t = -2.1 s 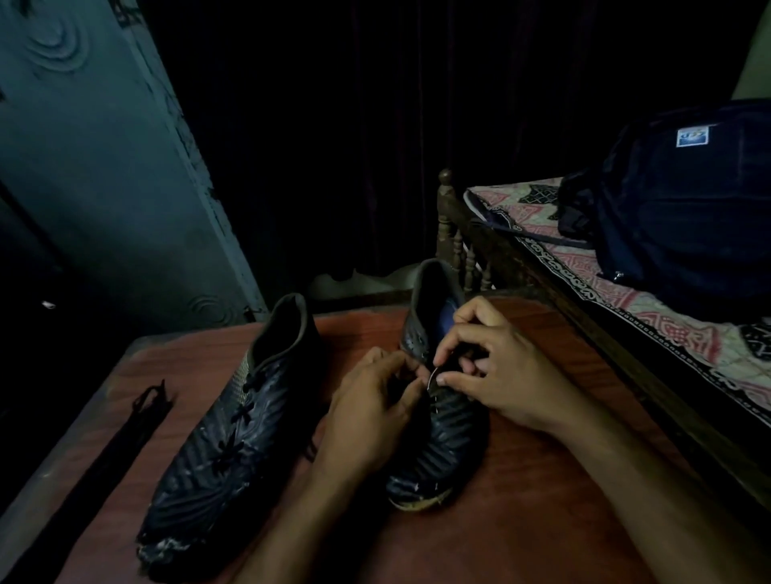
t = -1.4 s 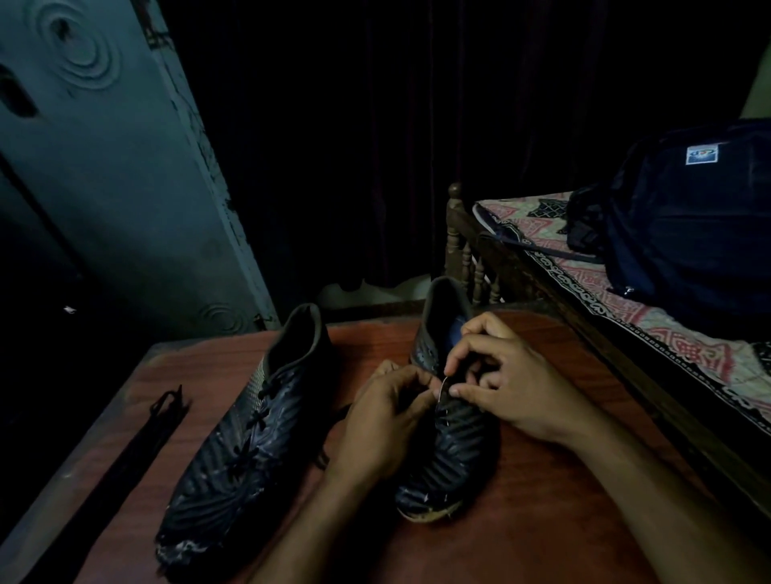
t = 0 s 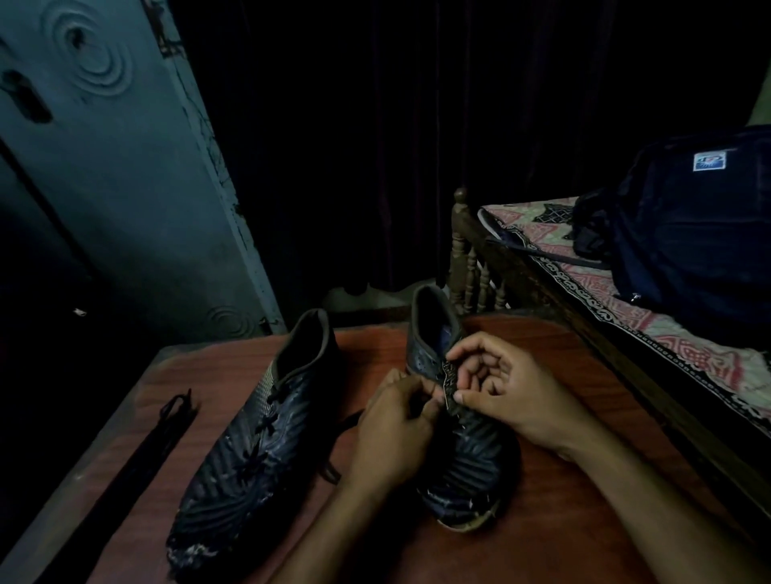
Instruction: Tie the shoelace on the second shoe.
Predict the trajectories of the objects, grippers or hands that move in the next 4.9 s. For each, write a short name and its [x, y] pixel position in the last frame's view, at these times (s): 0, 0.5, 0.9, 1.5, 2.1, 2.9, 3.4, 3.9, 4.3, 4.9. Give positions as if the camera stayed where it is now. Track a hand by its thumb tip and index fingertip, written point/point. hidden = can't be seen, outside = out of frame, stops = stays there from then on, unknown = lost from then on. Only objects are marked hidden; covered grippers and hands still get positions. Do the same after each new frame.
black football shoe: [455, 418] [456, 420] [456, 415] [456, 414] [456, 416] [472, 413] [469, 416] [456, 401] [459, 405] [478, 410]
black shoelace: [451, 407] [449, 407] [456, 397] [451, 400] [454, 401] [501, 382] [453, 402] [437, 403] [473, 379] [510, 385]
left hand: [441, 395]/[443, 399] [443, 396]/[443, 400] [434, 388]/[443, 380] [396, 387]/[425, 364] [411, 371]/[423, 366] [432, 385]/[433, 389] [423, 373]/[412, 398] [411, 396]/[402, 440] [418, 319]/[415, 340] [517, 237]/[565, 202]
right hand: [453, 397]/[448, 363] [454, 404]/[446, 380] [469, 373]/[475, 363] [461, 398]/[478, 401] [470, 387]/[481, 375] [577, 309]/[565, 309] [467, 377]/[490, 377] [456, 375]/[478, 376] [453, 376]/[479, 378] unknown

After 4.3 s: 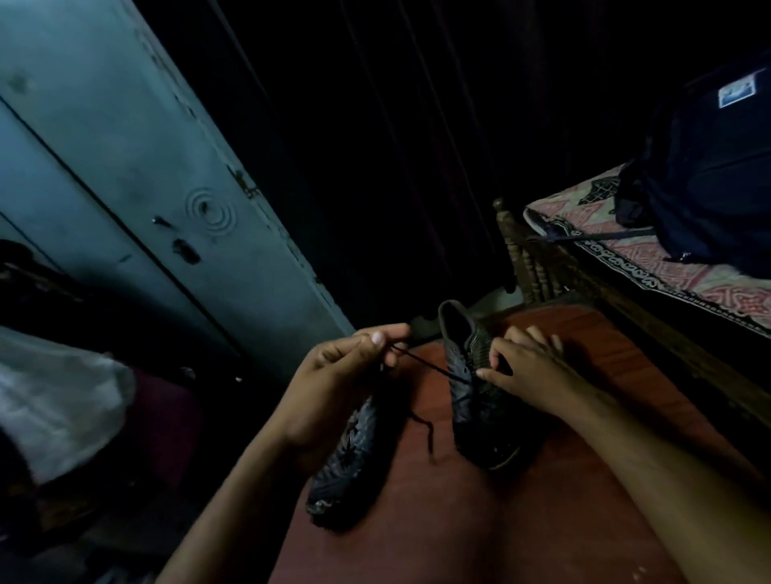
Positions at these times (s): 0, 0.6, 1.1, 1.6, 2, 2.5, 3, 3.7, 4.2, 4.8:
black shoelace: [431, 365] [431, 363] [444, 352] [457, 364] [488, 372] [489, 376] [488, 382] [490, 388] [486, 385] [478, 382]
left hand: [377, 338]/[400, 349] [415, 282]/[439, 255] [431, 337]/[441, 324] [405, 375]/[415, 364] [453, 368]/[449, 337] [448, 375]/[453, 335] [447, 368]/[451, 344] [472, 382]/[471, 359] [473, 378]/[472, 371] [468, 374]/[467, 373]

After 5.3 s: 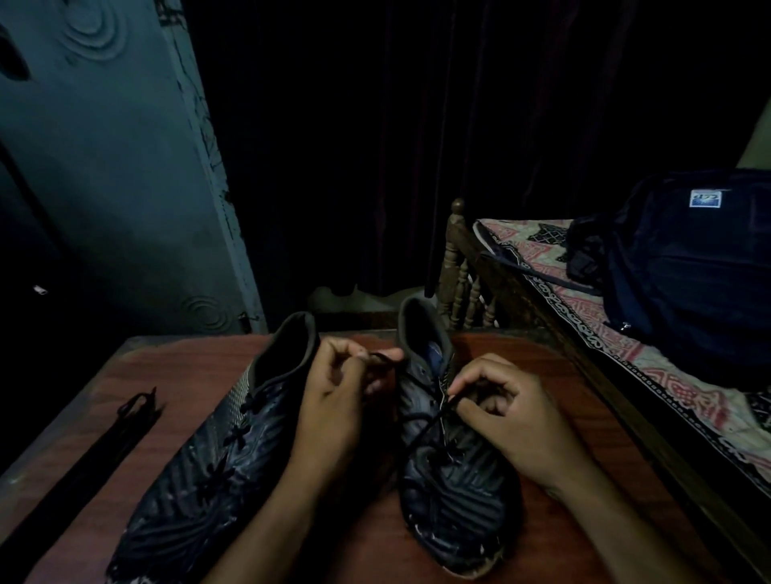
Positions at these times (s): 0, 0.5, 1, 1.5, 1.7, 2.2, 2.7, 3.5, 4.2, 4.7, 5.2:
black football shoe: [446, 440] [446, 440] [446, 440] [446, 440] [446, 440] [443, 439] [437, 437] [424, 432] [422, 448] [427, 473] [426, 471]
black shoelace: [431, 415] [451, 391] [449, 401] [442, 400] [441, 403] [440, 412] [428, 403] [402, 401] [407, 400] [414, 438] [416, 439]
left hand: [364, 350]/[368, 363] [377, 353]/[393, 357] [419, 416]/[419, 389] [374, 369]/[389, 376] [366, 367]/[373, 370] [411, 399]/[411, 397] [369, 357]/[370, 375] [335, 340]/[343, 352] [364, 362]/[391, 325] [375, 375]/[411, 367] [400, 390]/[424, 369]
right hand: [452, 401]/[449, 395] [499, 356]/[499, 356] [513, 359]/[509, 352] [483, 390]/[468, 385] [486, 387]/[472, 389] [473, 395]/[476, 397] [467, 401]/[464, 402] [446, 399]/[442, 352] [448, 404]/[441, 371] [412, 417]/[426, 390] [418, 409]/[428, 380]

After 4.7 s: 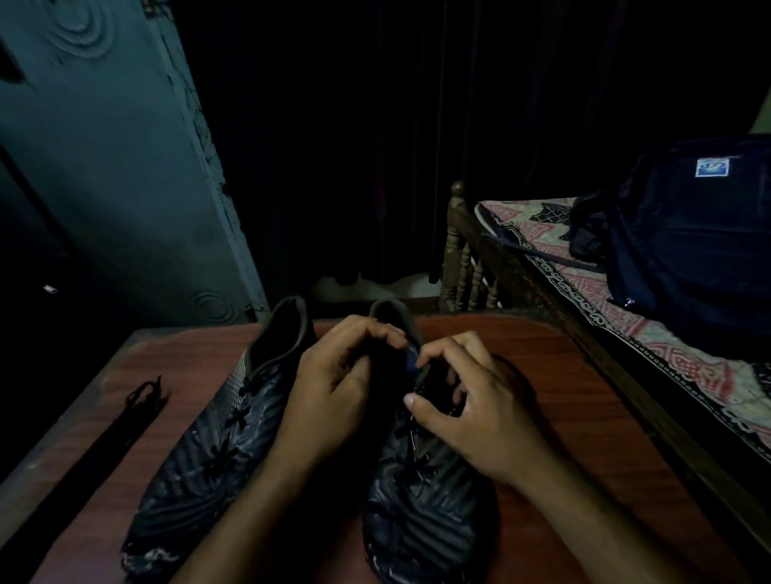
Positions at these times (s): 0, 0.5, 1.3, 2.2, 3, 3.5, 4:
black football shoe: [422, 448] [421, 447] [408, 437] [430, 442] [415, 440] [408, 440] [408, 440]
black shoelace: [407, 415] [410, 416] [401, 410] [409, 411] [412, 412] [418, 423] [389, 391]
left hand: [368, 356]/[402, 346] [394, 370]/[417, 349] [371, 366]/[391, 342] [408, 427]/[409, 439] [395, 370]/[429, 326] [434, 406]/[440, 369] [292, 372]/[297, 416]
right hand: [406, 396]/[419, 368] [411, 388]/[421, 359] [419, 407]/[423, 390] [425, 396]/[410, 421] [397, 411]/[399, 406] [410, 416]/[386, 385] [416, 413]/[422, 427]

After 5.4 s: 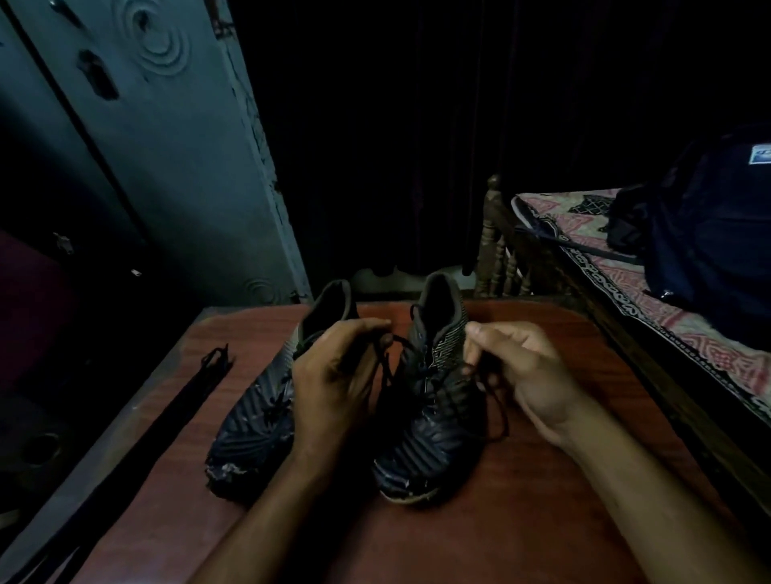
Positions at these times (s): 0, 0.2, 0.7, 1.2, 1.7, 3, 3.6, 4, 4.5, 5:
black shoelace: [416, 367] [412, 355] [430, 364] [426, 365] [428, 373] [431, 371] [459, 369] [455, 374] [468, 373] [437, 376]
left hand: [380, 336]/[385, 327] [385, 332]/[390, 320] [427, 373]/[432, 336] [409, 358]/[418, 339] [416, 367]/[419, 364] [423, 371]/[424, 323] [408, 380]/[419, 323] stops
right hand: [467, 330]/[471, 372] [438, 360]/[445, 351] [431, 354]/[431, 347] [436, 361]/[438, 333] [441, 358]/[438, 352] [438, 356]/[444, 357] [524, 306]/[530, 321] [462, 365]/[479, 379] [552, 305]/[561, 324] [485, 348]/[488, 359]

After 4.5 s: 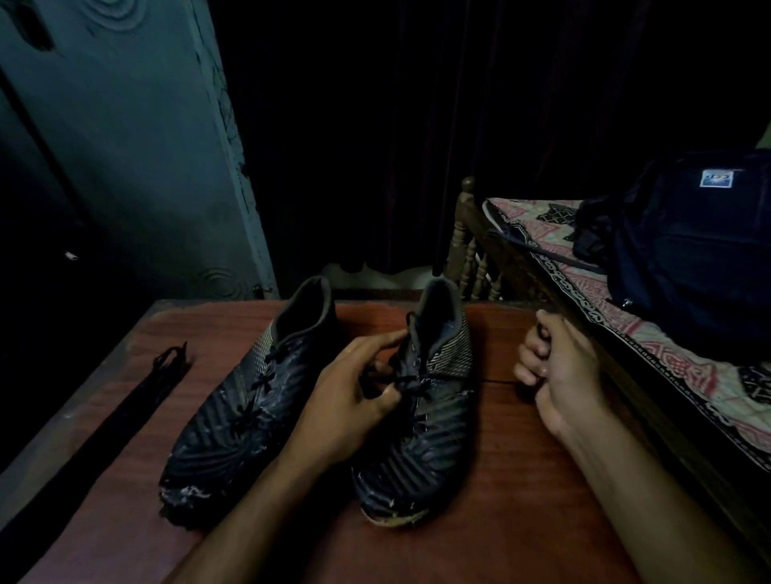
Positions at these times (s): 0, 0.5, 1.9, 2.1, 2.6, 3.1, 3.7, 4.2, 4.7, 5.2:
black football shoe: [426, 407] [426, 408] [443, 415] [453, 424] [453, 424] [453, 424] [441, 419] [444, 421] [454, 419] [458, 421]
black shoelace: [452, 379] [422, 383] [421, 355] [424, 345] [437, 349] [463, 314] [423, 370] [436, 362] [432, 374] [435, 377]
left hand: [394, 388]/[407, 332] [393, 389]/[407, 330] [415, 331]/[400, 349] [431, 336]/[418, 363] [407, 360]/[423, 372] [420, 332]/[440, 325] [425, 361]/[423, 360] [413, 369]/[430, 337] [421, 369]/[420, 351] [428, 376]/[423, 359]
right hand: [538, 312]/[548, 332] [478, 356]/[479, 368] [474, 344]/[483, 341] [414, 375]/[423, 340] [529, 326]/[510, 288] [519, 293]/[502, 299] [427, 363]/[418, 347] [445, 351]/[441, 345] [439, 368]/[444, 359] [435, 370]/[441, 354]

